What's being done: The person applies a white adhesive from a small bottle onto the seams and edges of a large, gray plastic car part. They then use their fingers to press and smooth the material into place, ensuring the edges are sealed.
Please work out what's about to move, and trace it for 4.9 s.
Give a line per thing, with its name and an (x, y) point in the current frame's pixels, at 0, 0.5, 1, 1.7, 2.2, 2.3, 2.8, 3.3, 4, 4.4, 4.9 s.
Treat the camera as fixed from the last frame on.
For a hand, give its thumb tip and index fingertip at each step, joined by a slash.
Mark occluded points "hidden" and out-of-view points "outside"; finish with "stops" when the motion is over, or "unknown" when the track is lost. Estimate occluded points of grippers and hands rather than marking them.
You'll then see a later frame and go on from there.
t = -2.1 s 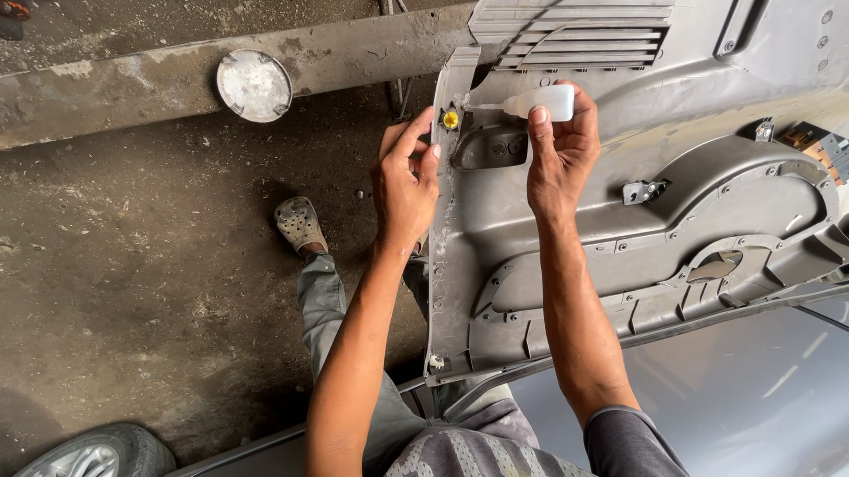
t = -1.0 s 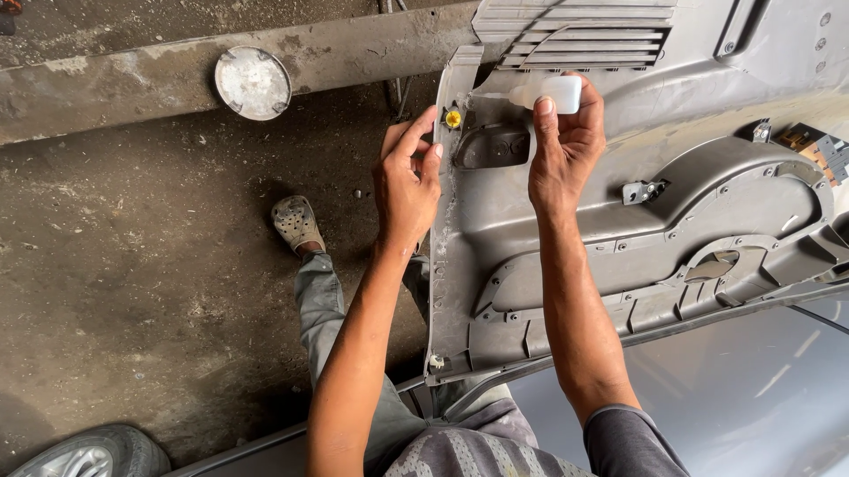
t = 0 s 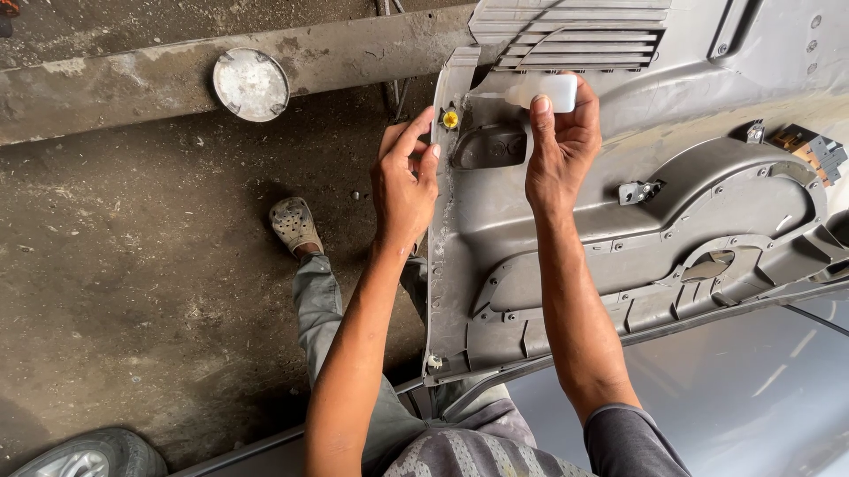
small white glue bottle: (548, 93) (549, 100) (572, 135) (566, 155) (563, 173) (560, 178) (532, 198) stops
left hand: (435, 149)/(432, 110) (435, 149)/(433, 111) (434, 144)/(430, 116) (436, 143)/(431, 119) (441, 181)/(434, 156) (442, 195)/(435, 172) (441, 205)/(436, 185) (441, 210)/(436, 191) (442, 292)/(437, 294) (441, 290)/(429, 308) (443, 291)/(428, 310)
right hand: (542, 100)/(561, 75) (544, 106)/(563, 80) (587, 144)/(596, 113) (585, 162)/(581, 134) (578, 179)/(576, 152) (574, 184)/(571, 157) (542, 202)/(546, 177) (546, 207)/(547, 184) (546, 208)/(545, 185) (549, 208)/(547, 184) (545, 203)/(545, 178)

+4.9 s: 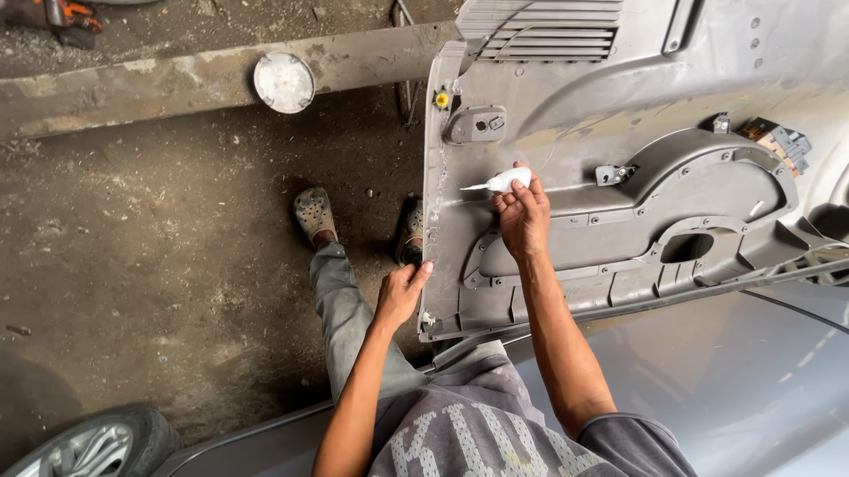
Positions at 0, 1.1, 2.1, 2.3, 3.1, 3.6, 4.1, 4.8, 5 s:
small white glue bottle: (509, 180) (286, 128) (210, 88) (217, 88) (161, 65) stops
left hand: (430, 264)/(418, 286) (314, 244)/(317, 241) (199, 213)/(210, 211) (196, 212)/(206, 211) (263, 170)/(270, 164) (404, 221)/(405, 205) (481, 58)/(469, 40) outside outside
right hand: (518, 183)/(518, 163) (294, 147)/(300, 118) (215, 95)/(221, 82) (221, 105)/(228, 80) (364, 122)/(380, 100) (549, 227)/(557, 216) (615, 65)/(620, 50) outside outside

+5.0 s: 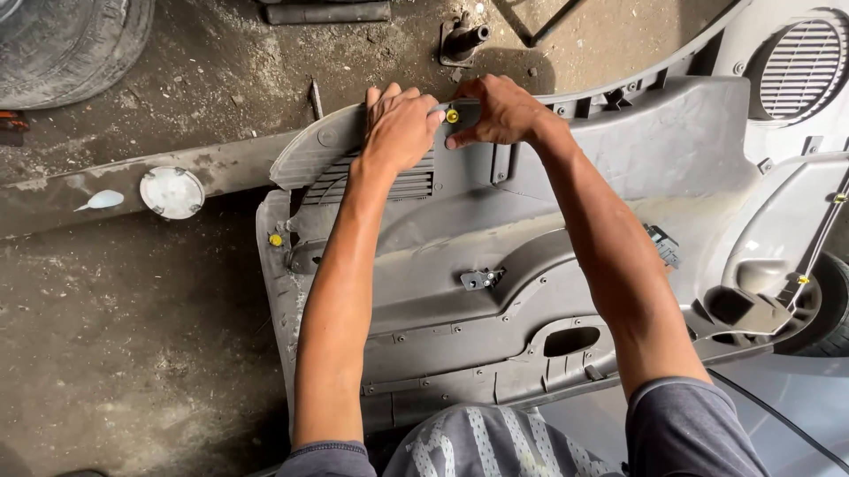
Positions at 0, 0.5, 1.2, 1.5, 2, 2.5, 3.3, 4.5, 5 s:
left hand: (438, 116)/(433, 113) (428, 130)/(429, 126) (425, 134)/(429, 132) (433, 127)/(428, 133) (432, 122)/(429, 125) (436, 115)/(424, 133) (413, 130)/(418, 132) (417, 137)/(426, 123) (411, 132)/(425, 127)
right hand: (450, 151)/(458, 110) (445, 162)/(461, 121) (438, 167)/(467, 130) (440, 169)/(468, 134) (450, 180)/(454, 116) (480, 202)/(497, 100) (502, 256)/(495, 159) (424, 171)/(446, 121) (426, 172)/(451, 129)

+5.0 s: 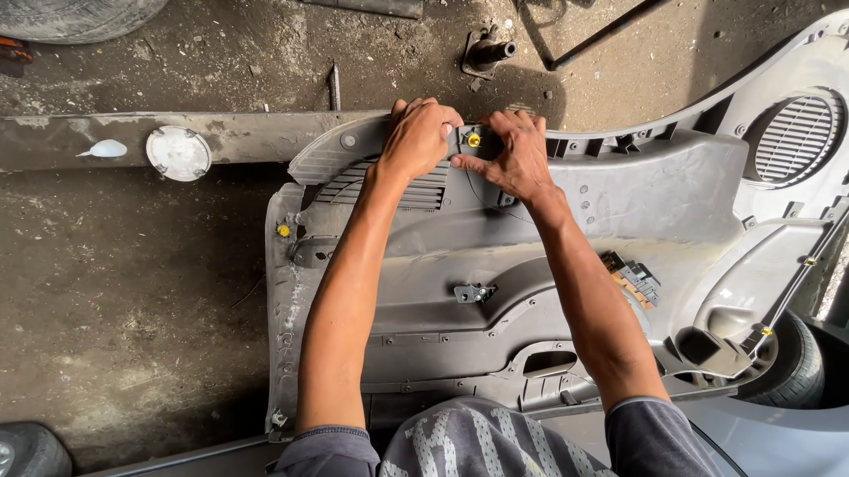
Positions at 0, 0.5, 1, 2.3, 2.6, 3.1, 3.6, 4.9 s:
round dish of white powder: (178, 152) (178, 152) (178, 152) (178, 152) (178, 152) (178, 152) (202, 181) (159, 182)
left hand: (443, 127)/(456, 125) (445, 127)/(457, 123) (444, 126)/(456, 123) (441, 139)/(449, 127) (416, 176)/(415, 140) (174, 240)/(165, 228) (186, 205)/(190, 196) (163, 216)/(155, 209)
right hand: (452, 168)/(482, 130) (452, 167)/(482, 128) (456, 165)/(478, 119) (453, 172)/(460, 122) (426, 175)/(431, 134) (167, 238)/(153, 222) (199, 196)/(199, 185) (165, 187)/(159, 176)

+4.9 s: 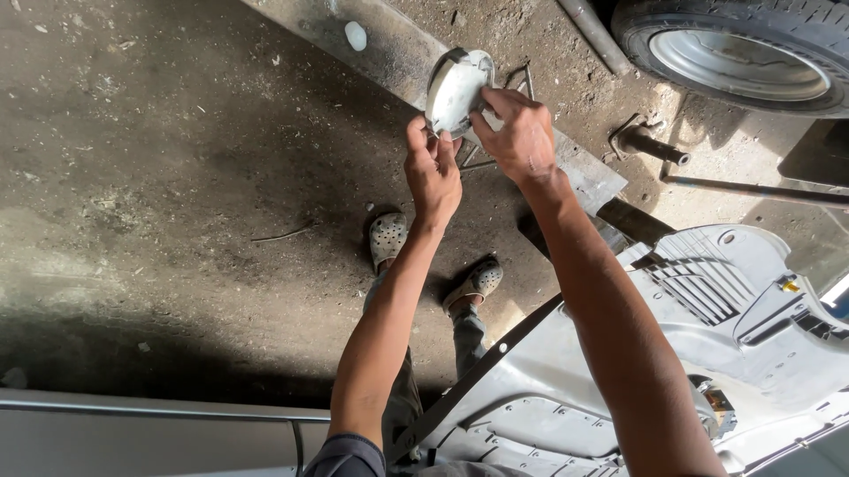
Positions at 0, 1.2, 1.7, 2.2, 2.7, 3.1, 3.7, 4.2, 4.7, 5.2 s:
small white glue bottle: (356, 36) (356, 36) (356, 36) (356, 36) (356, 36) (349, 27) (462, 137) (617, 311) (699, 318) (681, 329)
round dish of white powder: (459, 93) (465, 98) (464, 96) (454, 86) (473, 64) stops
left hand: (444, 134)/(433, 118) (449, 132)/(442, 122) (449, 132)/(443, 121) (439, 111)/(433, 101) (410, 98)/(380, 93) (370, 31)/(345, 8) (496, 153)/(480, 120) (659, 329)/(654, 306) (735, 337)/(734, 314) (721, 345)/(714, 325)
right hand: (479, 109)/(482, 94) (493, 110)/(491, 103) (491, 107)/(496, 113) (505, 111)/(507, 118) (624, 131)/(599, 141) (787, 237)/(764, 228) outside outside outside/(830, 325) (817, 255)/(816, 253)

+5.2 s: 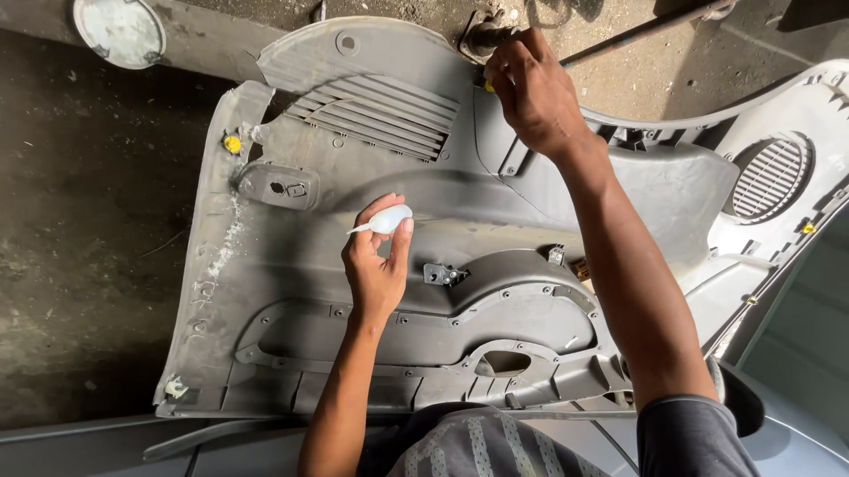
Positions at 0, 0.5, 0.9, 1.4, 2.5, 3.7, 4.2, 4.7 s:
small white glue bottle: (387, 220) (380, 229) (376, 231) (370, 235) (368, 237) (507, 168) (547, 132) (548, 130)
left hand: (408, 220)/(396, 200) (397, 231)/(388, 213) (391, 233)/(382, 215) (385, 234)/(374, 215) (383, 236)/(373, 219) (529, 176)/(499, 139) (494, 123)/(469, 79) (480, 112)/(463, 77)
right hand: (492, 69)/(495, 67) (485, 66)/(487, 64) (483, 72)/(490, 65) (484, 79)/(491, 75) (479, 95)/(483, 91) (507, 190)/(510, 154) (538, 145)/(554, 119) (540, 141)/(558, 116)

